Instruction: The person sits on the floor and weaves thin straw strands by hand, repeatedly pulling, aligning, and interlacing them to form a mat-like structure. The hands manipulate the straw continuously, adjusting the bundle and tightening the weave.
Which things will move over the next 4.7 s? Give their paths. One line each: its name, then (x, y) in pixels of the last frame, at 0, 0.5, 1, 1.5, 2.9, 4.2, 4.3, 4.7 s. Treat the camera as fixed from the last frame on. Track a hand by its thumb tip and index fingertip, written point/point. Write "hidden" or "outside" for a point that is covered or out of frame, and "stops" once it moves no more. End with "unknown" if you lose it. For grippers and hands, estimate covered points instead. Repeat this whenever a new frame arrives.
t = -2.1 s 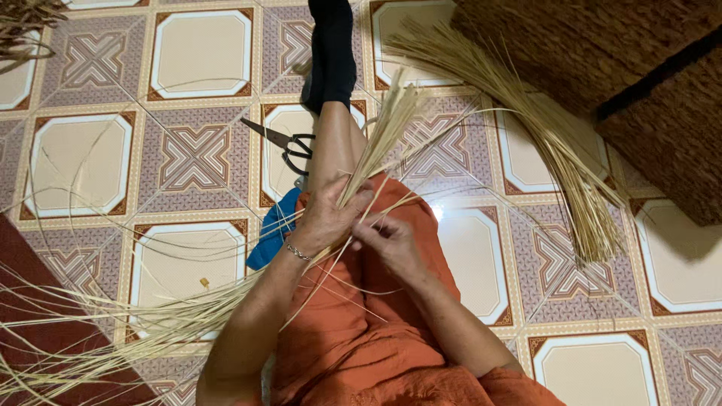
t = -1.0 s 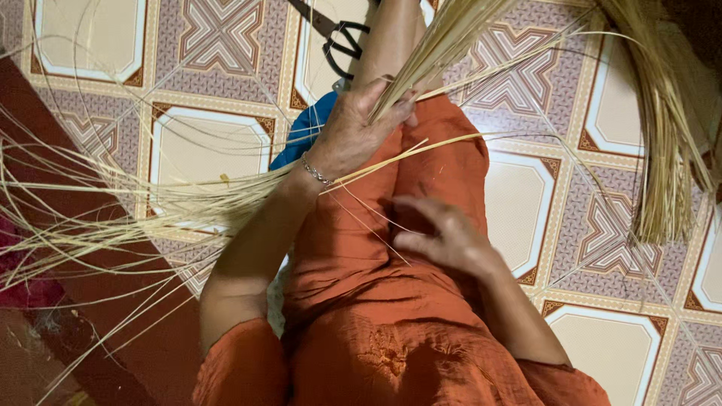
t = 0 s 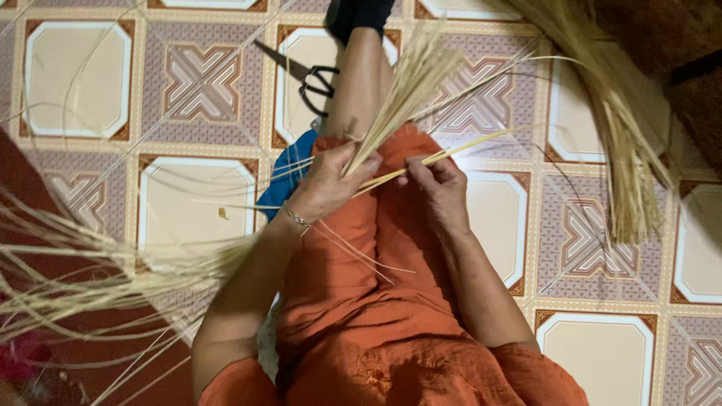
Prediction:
bundle of long pale straw strands: (355, 162) (376, 176) (366, 157) (356, 163) (345, 146) (353, 154) (356, 157) (368, 170)
left hand: (377, 163)/(376, 156) (390, 188)/(391, 187) (383, 166)/(383, 167) (373, 170)/(369, 171) (354, 151)/(358, 148) (371, 157)/(372, 157) (374, 159)/(374, 158) (381, 175)/(385, 174)
right hand: (411, 166)/(409, 164) (429, 170)/(429, 156) (334, 234)/(333, 231) (417, 169)/(409, 155) (496, 146)/(488, 145) (398, 184)/(395, 171) (414, 175)/(410, 161) (438, 177)/(433, 161)

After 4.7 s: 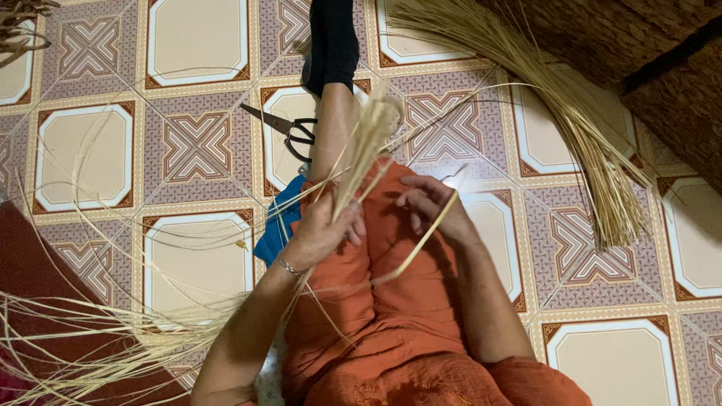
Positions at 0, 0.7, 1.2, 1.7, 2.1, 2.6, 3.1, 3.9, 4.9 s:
bundle of long pale straw strands: (342, 202) (340, 203) (327, 186) (332, 187) (344, 194) (357, 200) (362, 197) (420, 177) (424, 189)
left hand: (354, 205)/(358, 203) (354, 202)/(357, 198) (342, 175)/(353, 176) (351, 182)/(355, 185) (364, 193)/(366, 196) (374, 202)/(384, 204) (378, 204)/(381, 206) (346, 299)/(344, 274) (188, 318)/(195, 325)
right hand: (410, 200)/(404, 185) (456, 155)/(439, 148) (355, 227)/(351, 235) (366, 214)/(362, 204) (402, 173)/(388, 164) (417, 166)/(405, 172) (398, 180)/(391, 159) (497, 109)/(476, 125) (540, 110)/(526, 134)

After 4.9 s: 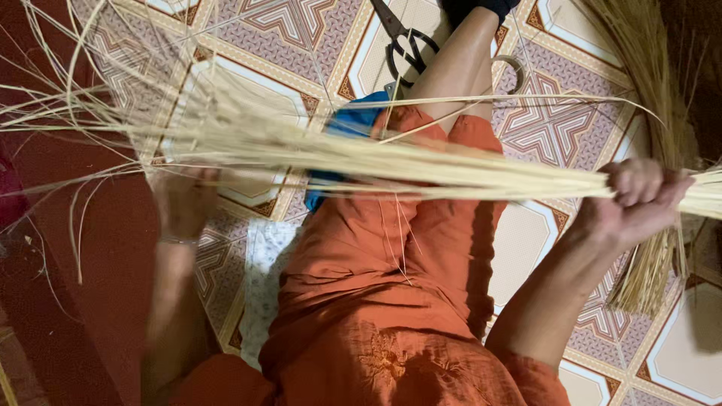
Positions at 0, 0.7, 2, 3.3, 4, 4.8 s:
bundle of long pale straw strands: (508, 180) (416, 215) (413, 203) (413, 203) (431, 207) (429, 207)
left hand: (215, 166)/(217, 176) (303, 178)/(304, 166) (351, 181)/(353, 176) (296, 166)/(296, 178) (440, 190)/(441, 177) (421, 186)/(429, 186)
right hand: (695, 179)/(666, 194) (566, 193)/(536, 202) (502, 159)/(485, 146) (493, 166)/(487, 161) (479, 169)/(476, 163) (478, 170)/(474, 174)

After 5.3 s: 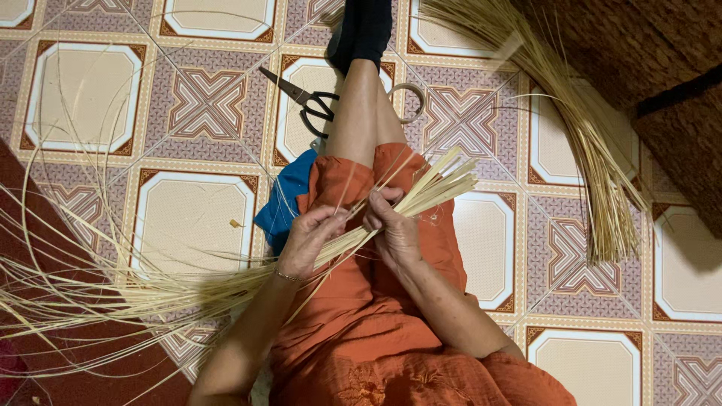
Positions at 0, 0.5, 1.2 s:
left hand: (339, 217)/(347, 214) (371, 151)/(376, 155) (362, 181)/(367, 178)
right hand: (375, 195)/(377, 196) (364, 200)/(372, 203) (393, 189)/(371, 176)

